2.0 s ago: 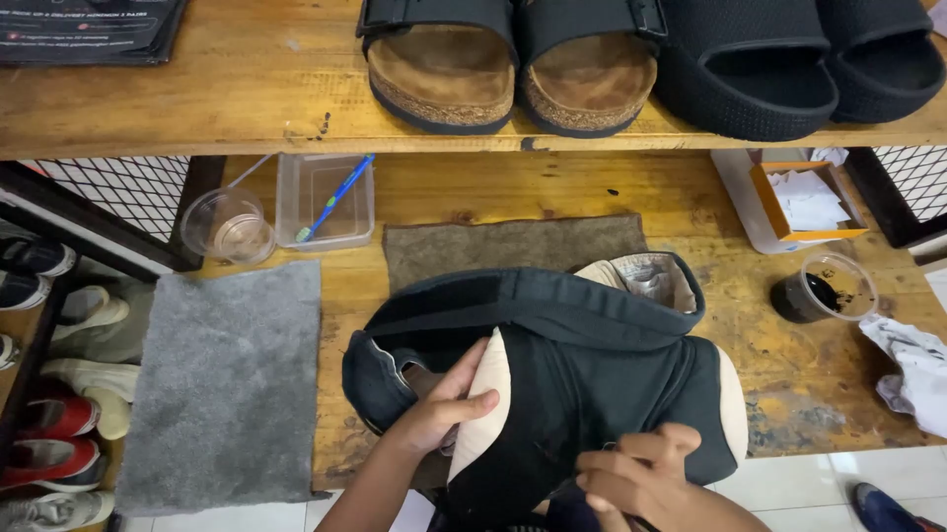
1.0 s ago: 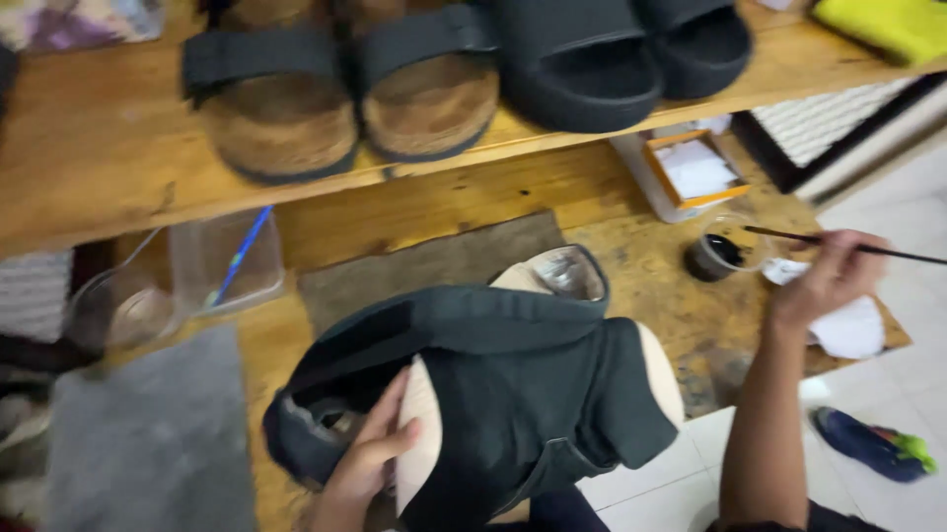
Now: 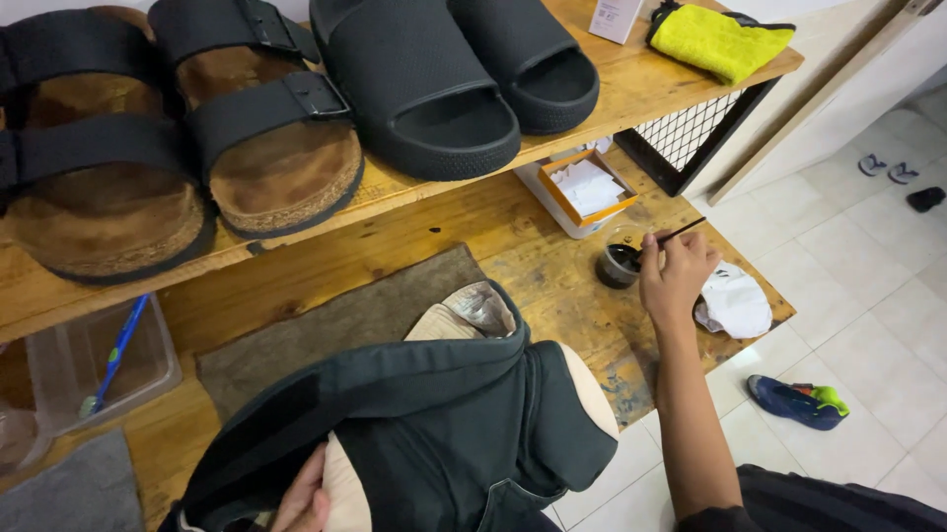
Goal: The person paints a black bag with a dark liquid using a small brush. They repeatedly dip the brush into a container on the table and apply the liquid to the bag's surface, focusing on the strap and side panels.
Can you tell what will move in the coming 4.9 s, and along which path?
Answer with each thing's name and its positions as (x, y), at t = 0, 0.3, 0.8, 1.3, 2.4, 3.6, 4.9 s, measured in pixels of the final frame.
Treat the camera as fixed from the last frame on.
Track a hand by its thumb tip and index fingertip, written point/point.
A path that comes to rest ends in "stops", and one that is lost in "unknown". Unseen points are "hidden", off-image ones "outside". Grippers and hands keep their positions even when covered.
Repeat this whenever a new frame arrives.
thin black paintbrush: (666, 238) (667, 236) (672, 244) (549, 391) (468, 446) (467, 468) outside
black bag with cream panels: (422, 432) (423, 431) (413, 453) (405, 461) (395, 463) (387, 467) (389, 468)
left hand: (319, 493)/(329, 441) (322, 492)/(331, 444) (339, 499)/(358, 434) (340, 504)/(364, 447) (338, 503)/(364, 452) (330, 506)/(362, 465) (331, 509)/(363, 462)
right hand: (650, 234)/(651, 245) (648, 235)/(651, 242) (683, 230)/(673, 241) (533, 409)/(528, 416) (439, 468)/(438, 473) (434, 479)/(433, 483) (464, 530)/(460, 520)

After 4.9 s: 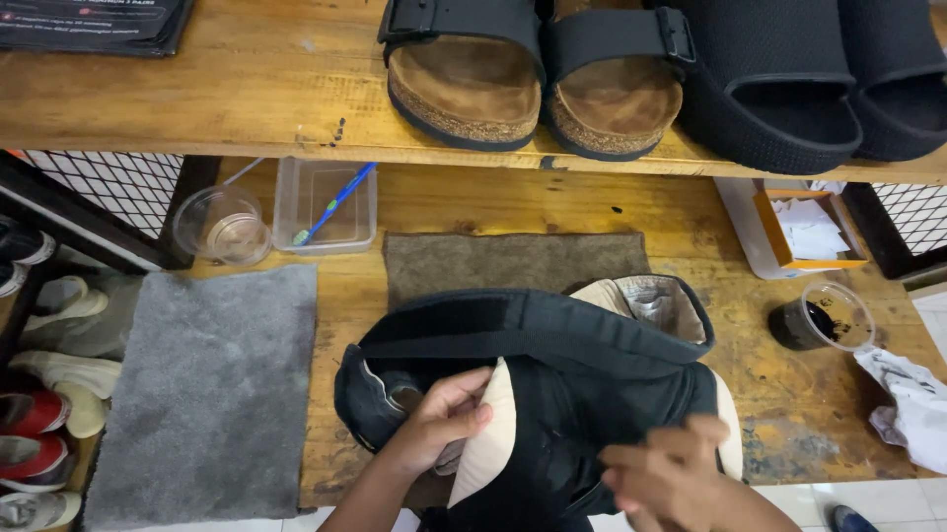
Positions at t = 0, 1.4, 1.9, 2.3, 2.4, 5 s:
thin black paintbrush: (639, 510) hidden hidden (623, 501) (622, 500) (898, 319)
right hand: (622, 491)/(608, 480) (613, 511)/(577, 498) (620, 503)/(583, 493) (600, 476)/(582, 473) (598, 498)/(582, 482) (879, 305)/(871, 320)

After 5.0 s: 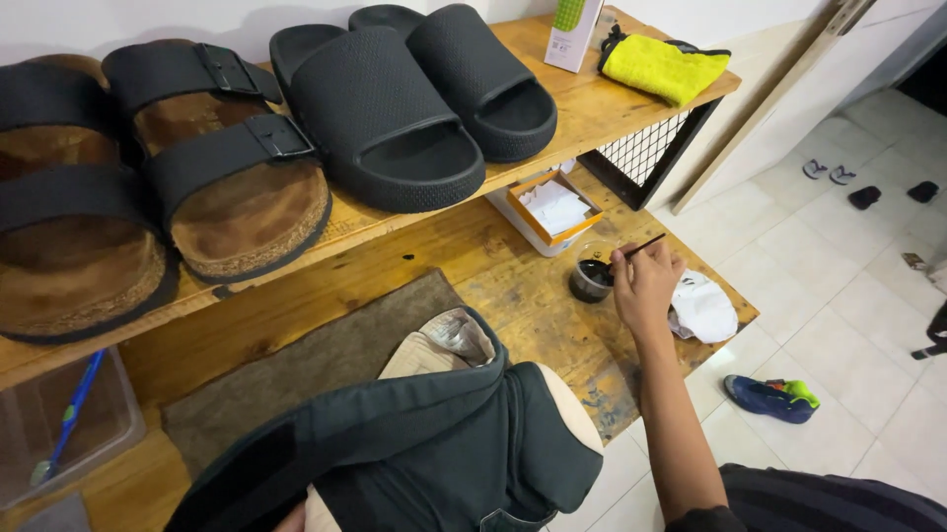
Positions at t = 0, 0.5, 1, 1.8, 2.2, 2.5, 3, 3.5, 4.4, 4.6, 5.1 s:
thin black paintbrush: (630, 253) (651, 255) (686, 283) outside outside outside outside outside outside stops
black bag with cream panels: hidden hidden (401, 459) (379, 500) (377, 498) (375, 499) (371, 500) stops
right hand: (615, 249)/(617, 261) (638, 245)/(633, 258) (682, 282)/(681, 287) outside outside outside outside outside outside outside outside

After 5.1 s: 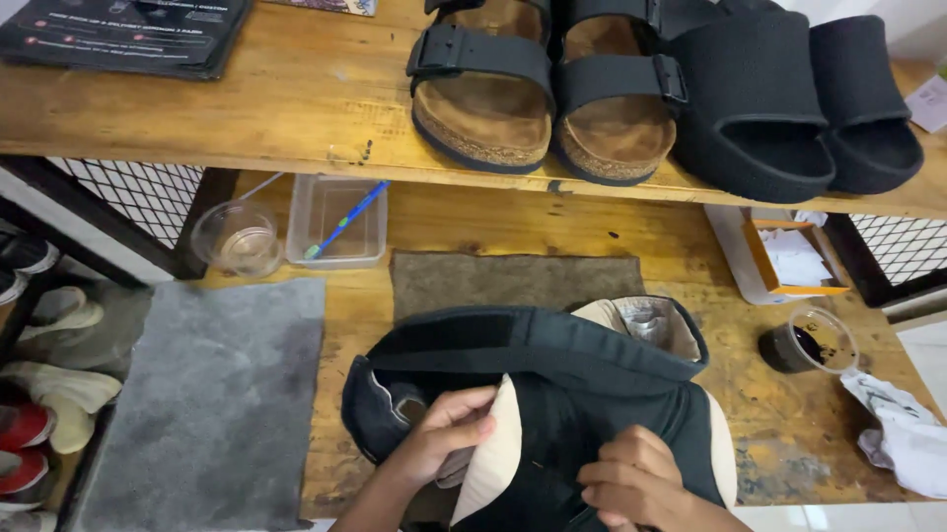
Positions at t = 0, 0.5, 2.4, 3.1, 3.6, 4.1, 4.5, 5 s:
thin black paintbrush: (610, 495) (607, 499) (930, 350) (906, 343) (903, 348) (898, 419) (692, 438) (659, 439)
right hand: (603, 506)/(581, 493) (600, 496)/(580, 488) (913, 332)/(883, 344) (884, 328)/(857, 348) (883, 334)/(862, 348) (897, 416)/(887, 417) (681, 440)/(653, 450) (640, 439)/(620, 452)

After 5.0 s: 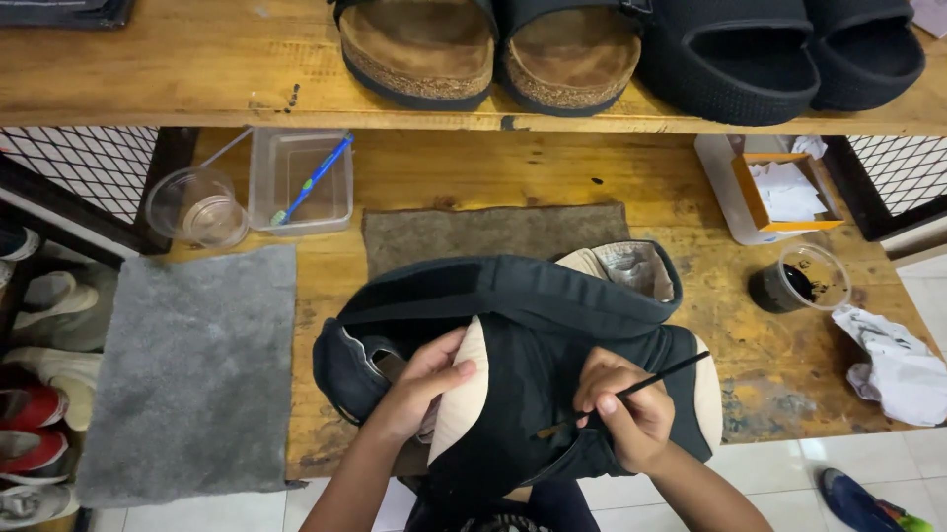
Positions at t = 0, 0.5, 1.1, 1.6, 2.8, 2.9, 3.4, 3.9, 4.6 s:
thin black paintbrush: (623, 393) (617, 393) (621, 403) (621, 410) (624, 405) (634, 397) (618, 407) (621, 405) (618, 412)

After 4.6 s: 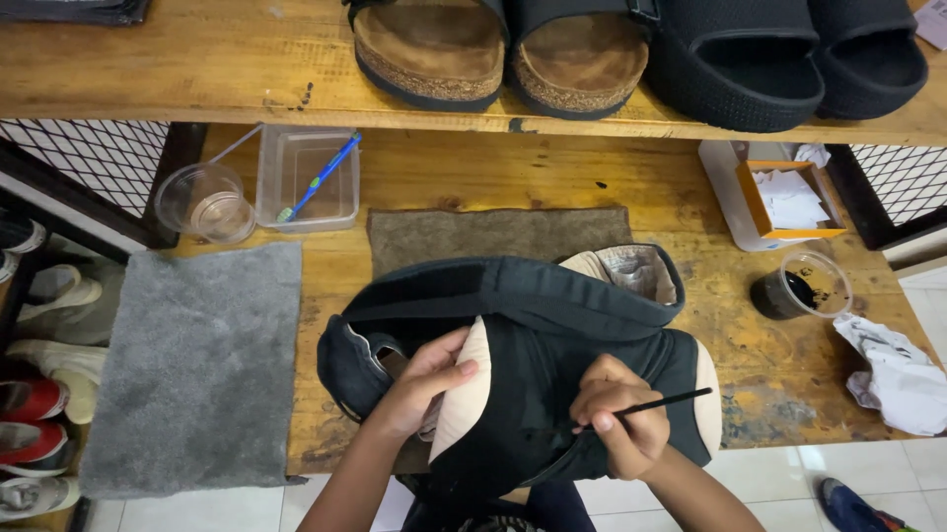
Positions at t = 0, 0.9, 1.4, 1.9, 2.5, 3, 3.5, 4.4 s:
thin black paintbrush: (621, 412) (657, 403) outside (896, 290) (888, 281) (880, 284) (880, 288) (605, 340)
black bag with cream panels: (524, 371) (522, 371) (514, 350) (495, 347) (503, 345) (506, 343) (514, 343) (516, 365)
left hand: (477, 366)/(500, 333) (473, 367)/(488, 328) (431, 362)/(439, 323) (523, 286)/(509, 262) (466, 261)/(448, 253) (418, 355)/(417, 326) (425, 354)/(430, 320) (463, 371)/(474, 311)
right hand: (603, 410)/(585, 422) (641, 404)/(618, 408) outside/(924, 312) (877, 275)/(853, 285) (866, 268)/(843, 285) (859, 272)/(825, 292) (858, 278)/(829, 295) (598, 343)/(579, 363)

